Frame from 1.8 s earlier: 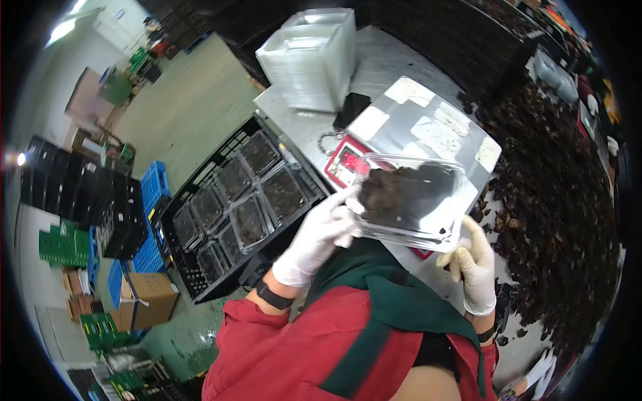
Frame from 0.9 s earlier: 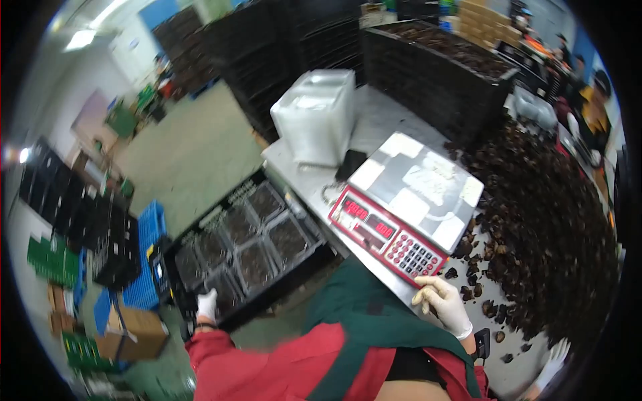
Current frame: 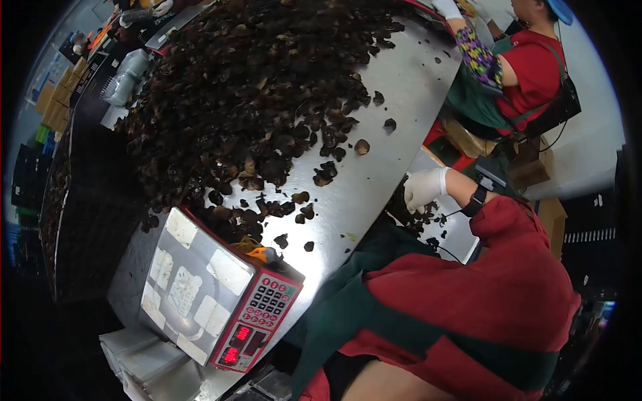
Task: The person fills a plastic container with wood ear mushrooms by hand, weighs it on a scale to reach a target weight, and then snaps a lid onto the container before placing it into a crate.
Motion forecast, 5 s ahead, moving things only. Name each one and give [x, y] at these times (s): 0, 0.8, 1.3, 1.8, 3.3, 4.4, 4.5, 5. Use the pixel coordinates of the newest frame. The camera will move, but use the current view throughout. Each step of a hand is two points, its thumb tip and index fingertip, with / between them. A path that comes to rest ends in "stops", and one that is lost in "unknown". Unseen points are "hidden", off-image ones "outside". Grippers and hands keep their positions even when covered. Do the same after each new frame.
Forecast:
clear plastic clamshell container: hidden hidden [90, 352] [181, 284] [198, 273] stops
large handful of wood ear mushrooms: hidden hidden hidden hidden hidden [222, 156] [217, 161] [167, 243]
left hand: [125, 367]/[128, 369] [118, 361]/[122, 365] [109, 372]/[119, 378] [185, 300]/[189, 296] [234, 330]/[220, 314] [234, 331]/[221, 314] [235, 338]/[222, 316] [202, 346]/[177, 328]
right hand: [408, 209]/[413, 213] [367, 147]/[362, 146] [322, 140]/[315, 135] [243, 163]/[225, 145] [214, 209]/[200, 189] [206, 155]/[204, 155] [196, 157]/[195, 163] [138, 247]/[142, 255]

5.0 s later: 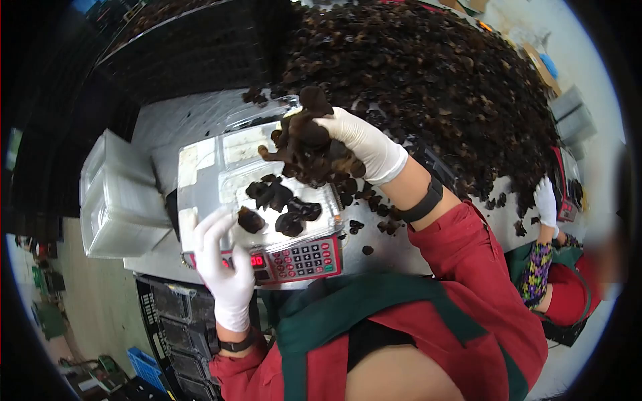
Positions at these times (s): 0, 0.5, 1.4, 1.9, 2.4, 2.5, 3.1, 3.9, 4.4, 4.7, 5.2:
clear plastic clamshell container: [273, 185] [273, 185] [273, 185] [273, 185] [273, 185] [273, 185] [273, 185] [273, 185] [264, 181] [245, 184] [245, 183]
large handful of wood ear mushrooms: [311, 145] [282, 197] [279, 204] [282, 206] [282, 206] [282, 206] [282, 206] hidden hidden hidden hidden
small handful of wood ear mushrooms: hidden hidden hidden hidden [405, 161] [404, 155] [342, 141] [286, 196] hidden hidden hidden
left hand: [231, 250]/[232, 217] [237, 218]/[240, 201] [254, 225]/[244, 206] [253, 226]/[261, 195] [254, 226]/[258, 189] [254, 226]/[258, 189] [220, 232]/[216, 189] [178, 145]/[182, 127] [214, 137]/[206, 111] [181, 151]/[171, 131] [184, 153]/[175, 133]
right hand: [304, 125]/[282, 128] [306, 199]/[283, 161] [298, 190]/[292, 187] [368, 169]/[366, 144] [411, 150]/[409, 146] [417, 145]/[412, 144] [362, 124]/[340, 127] [388, 170]/[375, 166] [397, 197]/[392, 188] [359, 202]/[356, 181] [378, 171]/[372, 168]

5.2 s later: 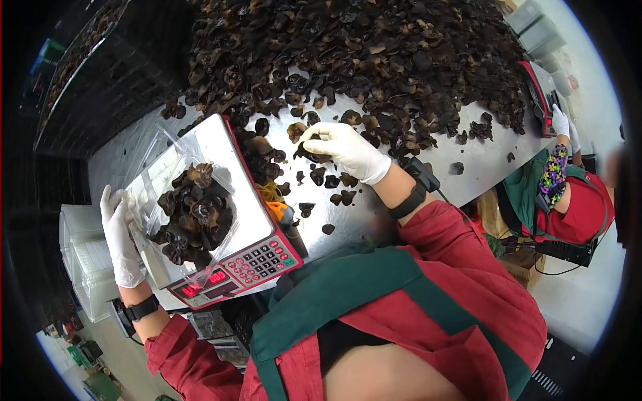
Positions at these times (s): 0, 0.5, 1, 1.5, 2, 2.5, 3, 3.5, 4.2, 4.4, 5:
few wood ear mushroom pieces: [315, 151] [174, 209] hidden hidden hidden hidden hidden hidden hidden hidden hidden
brown wood ear mushroom piece: hidden hidden hidden hidden [195, 187] [208, 183] hidden hidden hidden hidden hidden
dark wood ear mushroom piece: hidden hidden hidden hidden hidden hidden hidden hidden [363, 155] [324, 152] [159, 217]
left hand: [121, 201]/[110, 185] [124, 190]/[107, 180] [114, 201]/[101, 188] [113, 200]/[96, 180] [107, 213]/[89, 193] [108, 218]/[91, 198] [122, 214]/[107, 195] [124, 263]/[104, 242] [129, 298]/[110, 280] [123, 307]/[106, 289] [124, 221]/[114, 210]
right hand: [305, 145]/[299, 143] [176, 225]/[161, 200] [216, 185]/[199, 173] [206, 196]/[181, 192] [205, 186]/[199, 178] [216, 181]/[216, 174] [432, 214]/[431, 208] [332, 167]/[322, 163] [360, 158]/[363, 155] [318, 145]/[317, 151] [159, 233]/[142, 211]

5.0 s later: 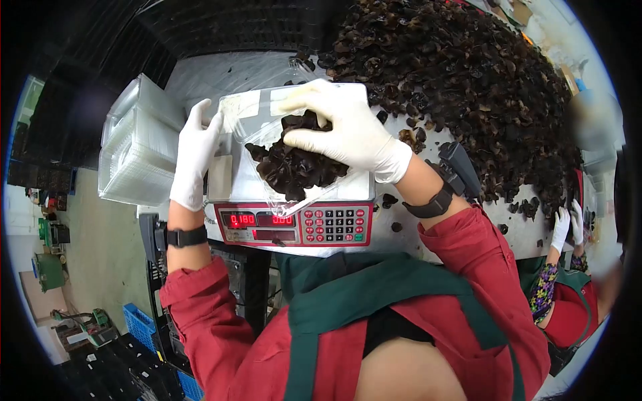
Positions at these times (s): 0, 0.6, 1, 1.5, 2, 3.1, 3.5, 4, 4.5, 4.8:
clear plastic clamshell container: [291, 150] [309, 157] [313, 156] [312, 186] [233, 268] [193, 336] hidden hidden hidden hidden
left hand: [221, 118]/[211, 103] [263, 215]/[275, 192] [282, 215]/[253, 181] [288, 245]/[247, 212] [205, 317]/[193, 289] [203, 333]/[189, 331] [128, 139]/[128, 139] [133, 129]/[128, 140] [119, 169]/[114, 160] [99, 151]/[99, 148]
right hand: [293, 137]/[287, 109] [388, 137]/[366, 130] [375, 166]/[358, 133] [377, 192]/[363, 149] [313, 254]/[285, 213] [361, 228]/[339, 215] [420, 223]/[403, 206] [439, 218]/[429, 201] [444, 205]/[435, 191] [470, 154]/[467, 146]

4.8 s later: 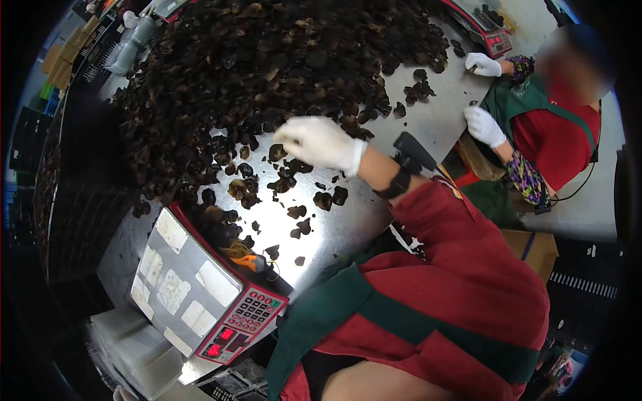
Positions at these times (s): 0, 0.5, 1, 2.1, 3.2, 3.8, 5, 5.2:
clear plastic clamshell container: hidden [170, 299] [173, 294] [170, 292] [177, 281] [182, 284] [186, 274] [189, 275]
handful of wood ear mushrooms: hidden hidden hidden hidden [247, 108] [165, 250] [172, 301] [176, 302]
left hand: [123, 387]/[122, 385] [210, 329]/[203, 324] [218, 328]/[197, 311] [219, 325]/[201, 311] [223, 323]/[204, 307] [192, 333]/[167, 321] [180, 326]/[172, 336] [182, 325]/[174, 335]
right hand: [285, 145]/[277, 141] [280, 132]/[271, 121] [307, 131]/[289, 125] [312, 141]/[308, 134] [227, 97]/[226, 101] [129, 257]/[135, 261] [172, 295]/[168, 309] [187, 309]/[184, 315]

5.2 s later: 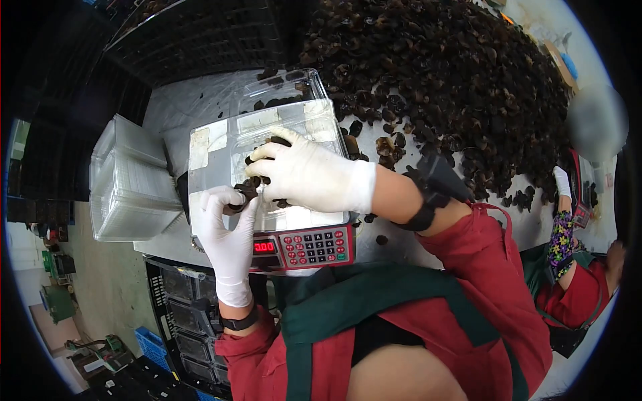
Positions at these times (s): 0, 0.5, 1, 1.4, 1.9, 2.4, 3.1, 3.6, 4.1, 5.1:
handful of wood ear mushrooms: [266, 175] [286, 164] [293, 168] [293, 168] [293, 168] [293, 168] [293, 168] [293, 168] [293, 168] hidden
wood ear mushroom clump: hidden hidden hidden [366, 158] [416, 232] hidden hidden hidden hidden hidden
handful of wood ear mushrooms: hidden hidden hidden hidden hidden hidden hidden [408, 72] [439, 91] [286, 173]
left hand: [255, 201]/[240, 203] [255, 194]/[246, 194] [244, 193]/[238, 188] [241, 192]/[241, 187] [385, 242]/[390, 230] [298, 168]/[302, 148] [283, 176]/[282, 155] [284, 177]/[283, 156] [285, 184]/[283, 161] [257, 183]/[249, 153]
right hand: [282, 191]/[269, 194] [300, 141]/[292, 136] [294, 185]/[301, 175] [369, 163]/[375, 166] [419, 243]/[419, 238] [476, 278]/[479, 278] [388, 37]/outside [402, 85]/[404, 72] [428, 104]/[432, 68] [292, 189]/[256, 155]

